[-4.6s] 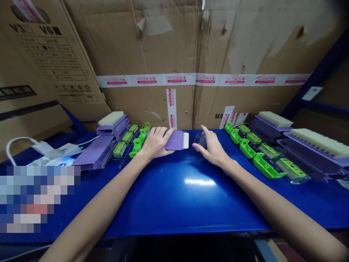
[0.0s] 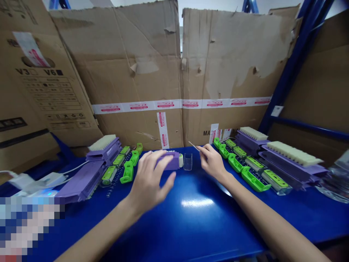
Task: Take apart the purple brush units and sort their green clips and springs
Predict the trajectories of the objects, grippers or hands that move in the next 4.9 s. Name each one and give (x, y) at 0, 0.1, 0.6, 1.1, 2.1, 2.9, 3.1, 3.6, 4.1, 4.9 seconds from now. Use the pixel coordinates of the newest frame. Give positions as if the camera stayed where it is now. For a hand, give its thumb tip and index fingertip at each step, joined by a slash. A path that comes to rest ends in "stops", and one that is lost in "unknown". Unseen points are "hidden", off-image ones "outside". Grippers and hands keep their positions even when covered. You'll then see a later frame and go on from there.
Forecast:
purple brush with white bristles: (165, 161) (165, 161) (162, 160) (160, 161) (157, 162) (161, 163) (165, 161) stops
small cream sponge insert: (181, 160) (181, 160) (181, 160) (181, 160) (188, 159) (192, 158) stops
thin metal pry tool: (196, 148) (193, 151) (189, 159) (186, 163) hidden hidden hidden hidden hidden hidden
right hand: (201, 153)/(195, 148) (199, 156)/(192, 151) (195, 164)/(189, 162) (194, 172)/(183, 155) (193, 160)/(193, 147) (192, 161)/(194, 147) (193, 160)/(194, 147) stops

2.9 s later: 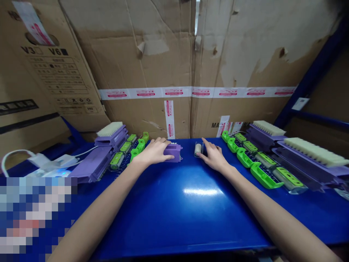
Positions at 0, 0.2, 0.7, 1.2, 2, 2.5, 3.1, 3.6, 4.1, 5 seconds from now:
purple brush with white bristles: (166, 152) (170, 151) (172, 152) (172, 153) (172, 153) (172, 141) (164, 141) (165, 147) stops
flat green container lid: hidden hidden hidden hidden hidden (190, 153) (211, 142) (206, 145) (195, 154) (201, 146)
long metal spring: hidden hidden hidden hidden hidden hidden (197, 141) (186, 130) (184, 151) (186, 157)
left hand: (174, 156)/(172, 144) (177, 155)/(174, 145) (183, 162)/(180, 147) (181, 162)/(173, 141) (179, 160)/(172, 142) (168, 149)/(179, 146) (170, 150)/(166, 135) (170, 152)/(168, 138) (176, 152)/(177, 147) (182, 162)/(180, 158)
right hand: (198, 153)/(200, 138) (199, 152)/(201, 139) (199, 152)/(201, 140) (199, 152)/(201, 141) (199, 150)/(199, 140) (186, 157)/(190, 144) (206, 141)/(207, 137) (203, 141)/(205, 137) (192, 155)/(190, 146) (197, 146)/(201, 140)

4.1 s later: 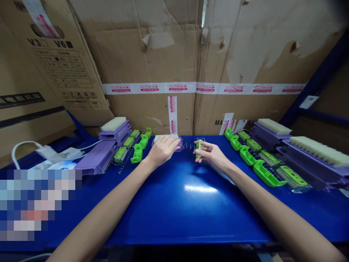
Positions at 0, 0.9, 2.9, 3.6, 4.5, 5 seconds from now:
clear plastic container: (200, 146) (202, 146) (201, 147) (197, 157) hidden hidden
flat green container lid: (198, 150) (204, 142) (201, 144) (197, 155) hidden hidden
long metal spring: (187, 146) (188, 153) (184, 154) stops
left hand: (179, 147)/(181, 143) (184, 158)/(183, 154) (142, 154)/(142, 151) (199, 168)/(197, 158) unknown
right hand: (195, 151)/(193, 142) (200, 142)/(204, 137) (199, 151)/(200, 148) (201, 147)/(196, 147) stops

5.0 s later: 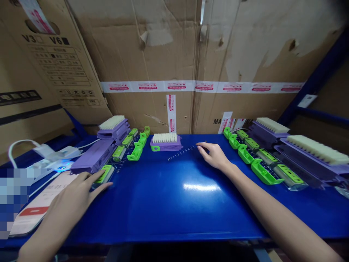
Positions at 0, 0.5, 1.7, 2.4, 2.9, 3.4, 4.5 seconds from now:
purple brush with white bristles: (166, 142) (166, 142) (166, 142) (166, 142) (167, 142) (184, 139) (193, 139)
right hand: (199, 147)/(194, 146) (198, 148)/(194, 146) (203, 144)/(200, 142) (204, 146)/(201, 144) (203, 146)/(200, 144) (197, 144)/(204, 128) (203, 134)/(202, 132)

